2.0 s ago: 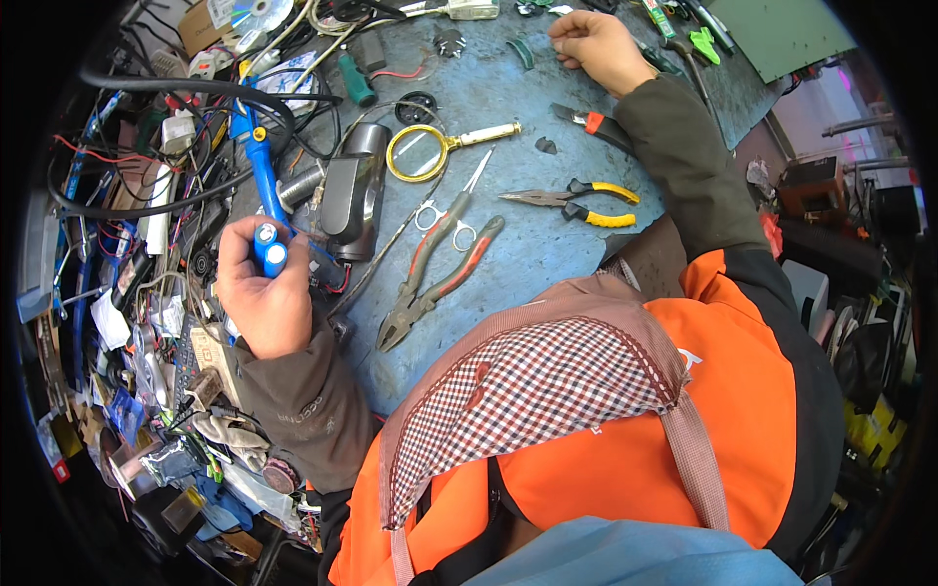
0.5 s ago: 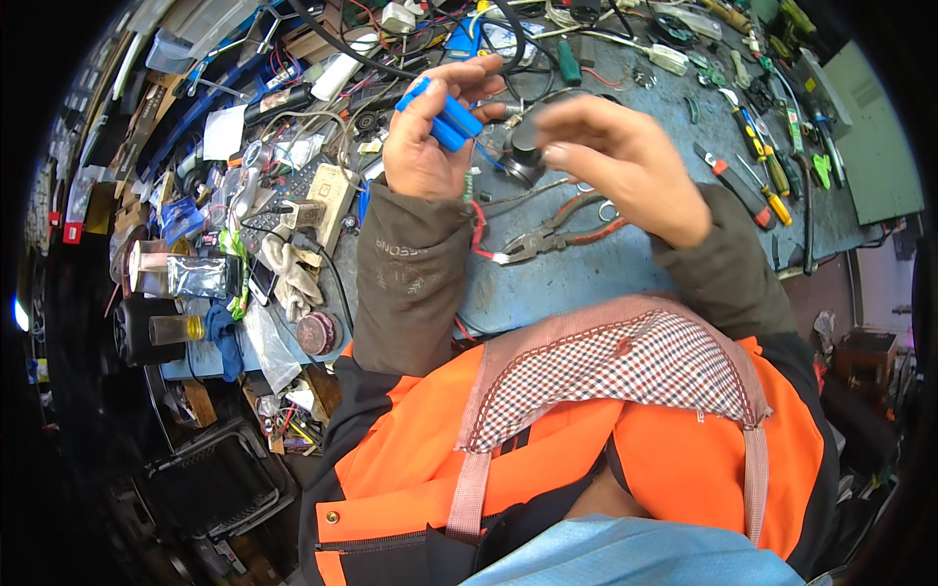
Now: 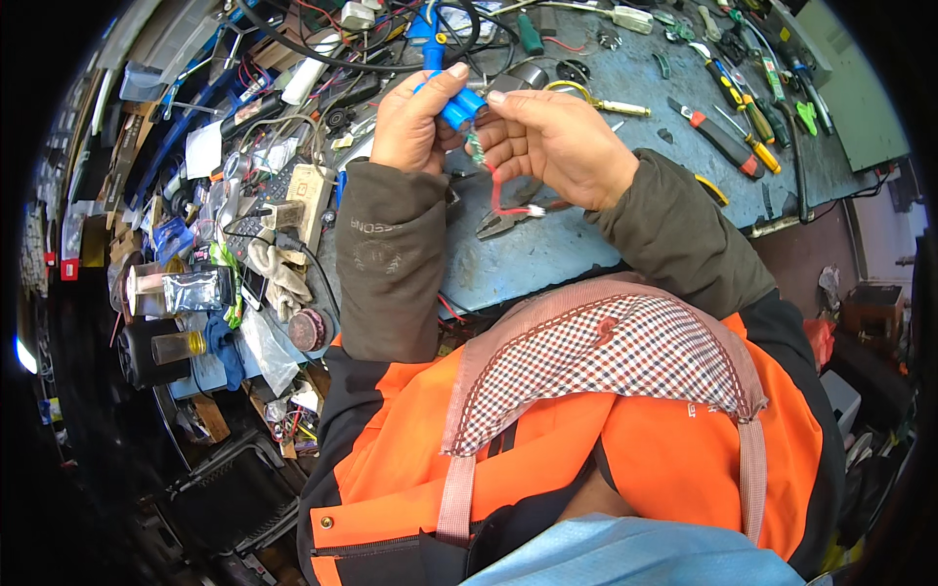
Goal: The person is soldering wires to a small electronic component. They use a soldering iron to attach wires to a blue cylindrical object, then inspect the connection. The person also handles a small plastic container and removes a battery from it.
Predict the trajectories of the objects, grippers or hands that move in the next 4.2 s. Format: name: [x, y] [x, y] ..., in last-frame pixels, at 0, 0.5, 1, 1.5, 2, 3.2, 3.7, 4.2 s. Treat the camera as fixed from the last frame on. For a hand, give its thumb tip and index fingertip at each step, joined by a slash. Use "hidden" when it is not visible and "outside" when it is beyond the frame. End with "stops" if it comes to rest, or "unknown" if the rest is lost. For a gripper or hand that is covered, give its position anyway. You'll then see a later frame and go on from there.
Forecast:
blue battery pack with wires: [456, 101] [479, 105] [540, 51] [599, 78] [616, 76] stops
left hand: [454, 64]/[458, 83] [470, 102]/[463, 93] [535, 46]/[530, 47] [601, 71]/[590, 58] [537, 223]/[530, 229] [514, 293]/[492, 288] [500, 289]/[490, 282] [431, 423]/[441, 413]
right hand: [495, 98]/[471, 123] [582, 234]/[571, 222] [599, 252]/[591, 242] [605, 264]/[607, 257] [577, 265]/[586, 260] [538, 240]/[559, 240] [536, 227]/[539, 220] [541, 245]/[545, 235]

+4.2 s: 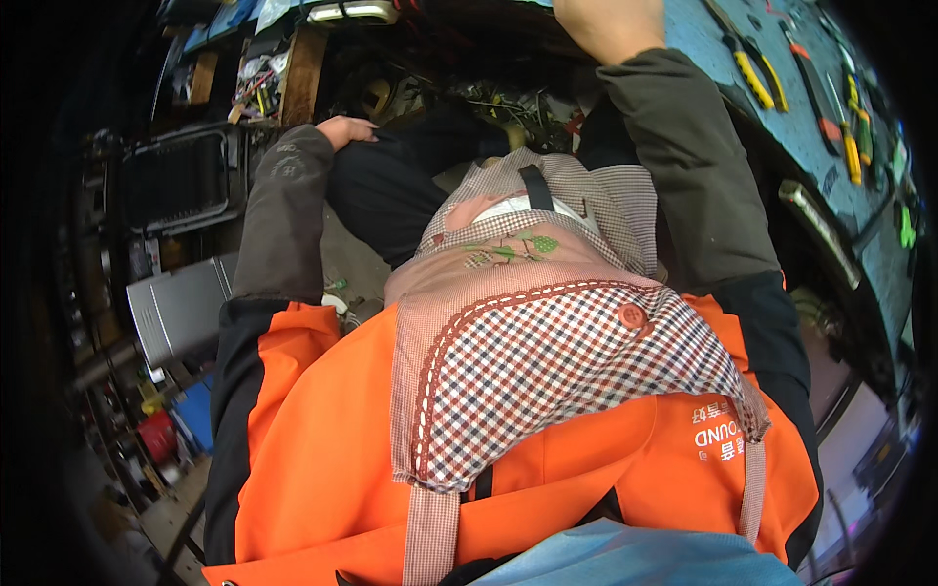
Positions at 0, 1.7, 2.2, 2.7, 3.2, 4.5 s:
left hand: [359, 145]/[375, 144] [327, 423]/[324, 415] [353, 434]/[348, 427] [369, 433]/[367, 427] [325, 366]/[322, 366] outside
right hand: outside [423, 106]/[417, 105] [528, 15]/outside [601, 51]/outside [585, 68]/[551, 39] [559, 24]/[560, 10]

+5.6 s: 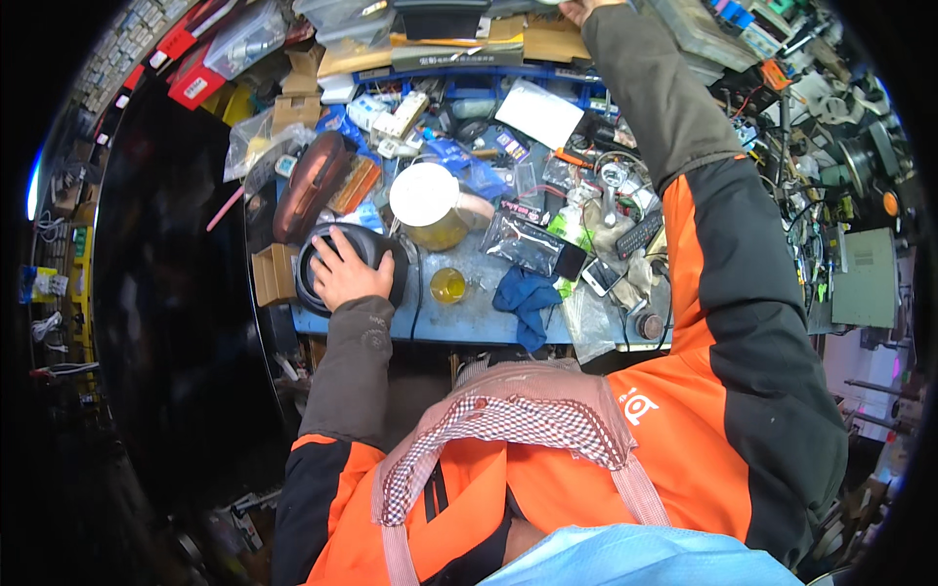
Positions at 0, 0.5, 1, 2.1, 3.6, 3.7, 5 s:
white digital scale: [551, 3] [582, 104] [545, 150] stops
clear plastic box with dark gray cover: hidden hidden hidden outside [540, 18] stops
right hand: outside [619, 143]/[611, 136] [578, 165]/[590, 162] outside [574, 10]/[574, 10] [576, 10]/[576, 9] [572, 8]/[566, 5]

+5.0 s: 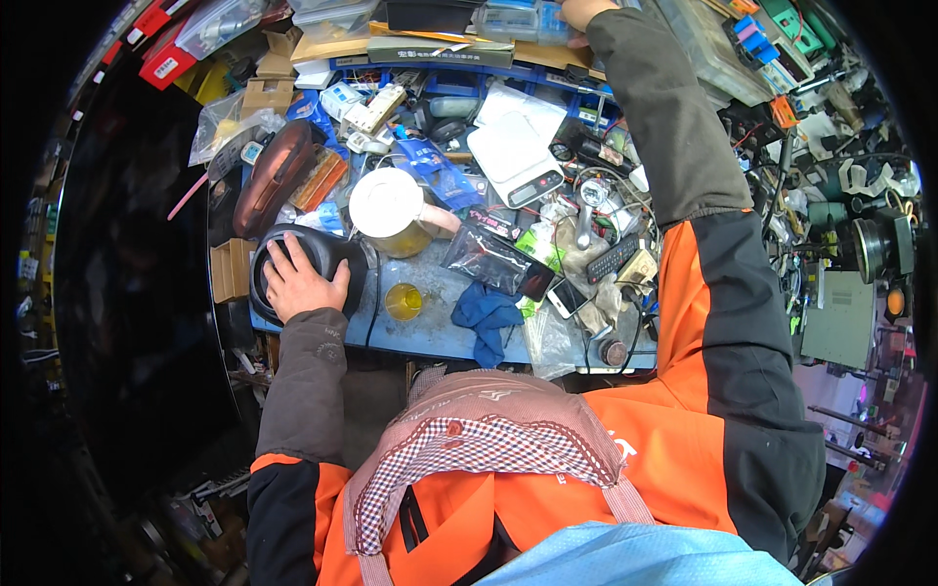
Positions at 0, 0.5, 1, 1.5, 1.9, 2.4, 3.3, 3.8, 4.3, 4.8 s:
clear plastic box with dark gray cover: [523, 18] [520, 25] [572, 168] [611, 347] [603, 366] [602, 389] [571, 390] [569, 376] [574, 376] [549, 359]
small clear case of blue batteries: [553, 21] [552, 30] [605, 210] [649, 404] [659, 444] [652, 464] [678, 476] [708, 435] [703, 397] [686, 381]
right hand: [556, 9]/[550, 6] [567, 13]/[560, 10] [629, 203]/[619, 173] [652, 377]/[647, 352] [647, 415]/[641, 396] [641, 434]/[639, 410] [659, 453]/[670, 426] [695, 426]/[711, 402] [708, 389]/[702, 379] [692, 374]/[688, 361]

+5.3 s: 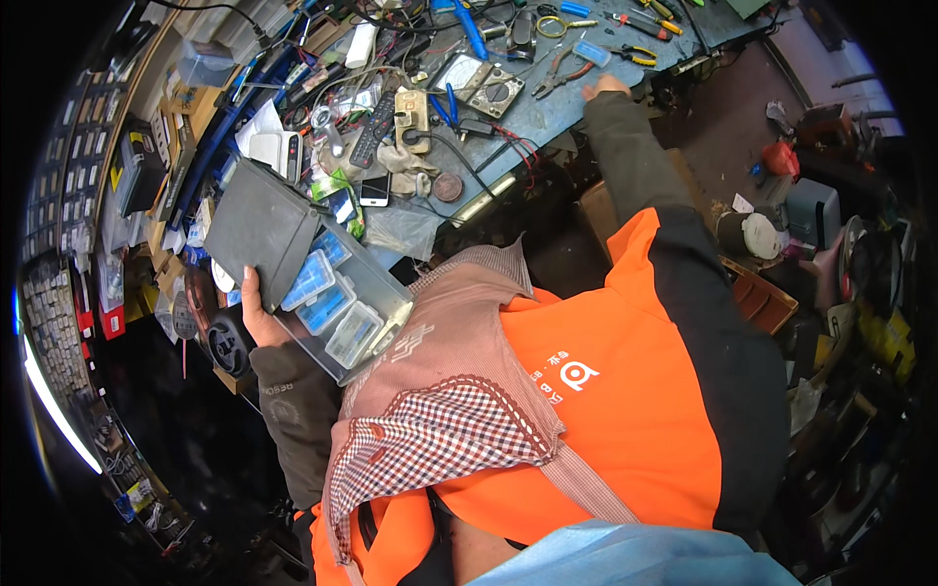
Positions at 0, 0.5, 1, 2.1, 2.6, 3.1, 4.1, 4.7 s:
clear plastic box with dark gray cover: [305, 271] [327, 247] [335, 246] [346, 222] [244, 160] [167, 108] hidden hidden
left hand: [244, 269]/[272, 248] [265, 248]/[288, 227] [278, 236]/[307, 220] [269, 290]/[259, 292] [246, 308]/[225, 328] [246, 312]/[224, 332] [260, 261]/[249, 251] [565, 151]/[568, 117]
right hand: [591, 68]/[591, 70] [330, 171]/[321, 167] [340, 185]/[337, 170] [391, 218]/[378, 203] [260, 161]/[276, 124] [165, 97]/[179, 79] [626, 181]/[628, 174] [649, 49]/[653, 54]

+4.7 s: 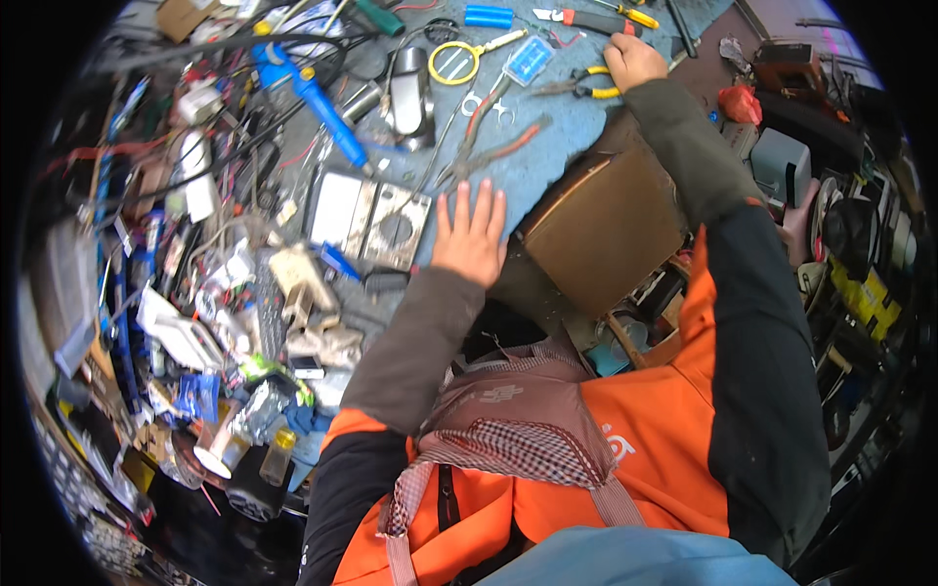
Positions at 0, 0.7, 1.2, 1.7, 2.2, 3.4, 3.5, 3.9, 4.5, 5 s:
left hand: [504, 242]/[502, 197] [493, 245]/[498, 204] [541, 262]/[534, 246] [443, 245]/[441, 255] [462, 238]/[456, 238] [489, 324]/[493, 324] [494, 318]/[497, 316] [498, 304]/[493, 306] [547, 182]/[525, 185] [510, 76]/[495, 73]
right hand: [609, 48]/[614, 52] [614, 55]/[619, 60] [604, 60]/[606, 58] [598, 66]/[601, 63] [585, 67]/[592, 60] [593, 58]/[599, 56] [591, 60]/[597, 58] [597, 77]/[608, 76] [602, 87]/[614, 85] [586, 15]/[589, 20]

